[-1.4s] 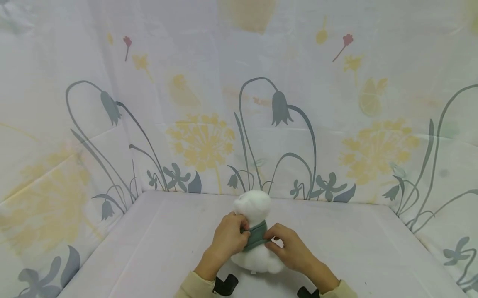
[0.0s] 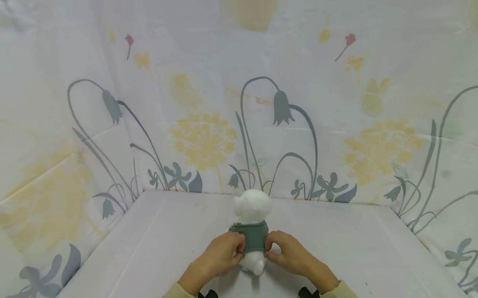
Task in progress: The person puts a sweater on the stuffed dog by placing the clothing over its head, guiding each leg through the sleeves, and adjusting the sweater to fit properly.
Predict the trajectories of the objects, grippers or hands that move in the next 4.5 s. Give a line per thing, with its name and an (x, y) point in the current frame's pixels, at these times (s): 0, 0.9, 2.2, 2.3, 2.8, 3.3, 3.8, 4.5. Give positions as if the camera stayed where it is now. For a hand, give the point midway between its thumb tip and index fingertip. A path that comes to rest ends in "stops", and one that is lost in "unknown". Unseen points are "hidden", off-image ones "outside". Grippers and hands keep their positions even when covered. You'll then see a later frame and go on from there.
left hand: (245, 253) (245, 224) (242, 220) (243, 225) (243, 238) (247, 234) (232, 225) (233, 216)
right hand: (268, 251) (262, 222) (260, 223) (261, 226) (257, 234) (258, 229) (256, 231) (260, 231)

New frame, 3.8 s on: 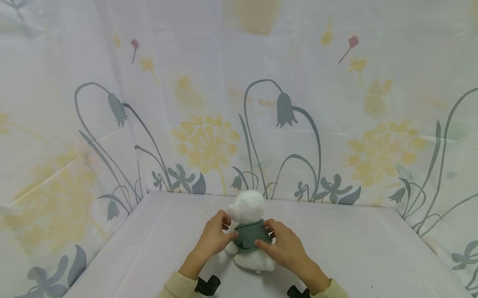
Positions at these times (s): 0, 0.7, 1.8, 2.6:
white stuffed dog: (250, 231) (248, 230) (248, 230) (261, 226)
small green sweater: (252, 235) (253, 237) (255, 236) (277, 234)
left hand: (236, 226) (237, 218) (238, 212) (249, 224)
right hand: (260, 233) (263, 233) (252, 225) (271, 221)

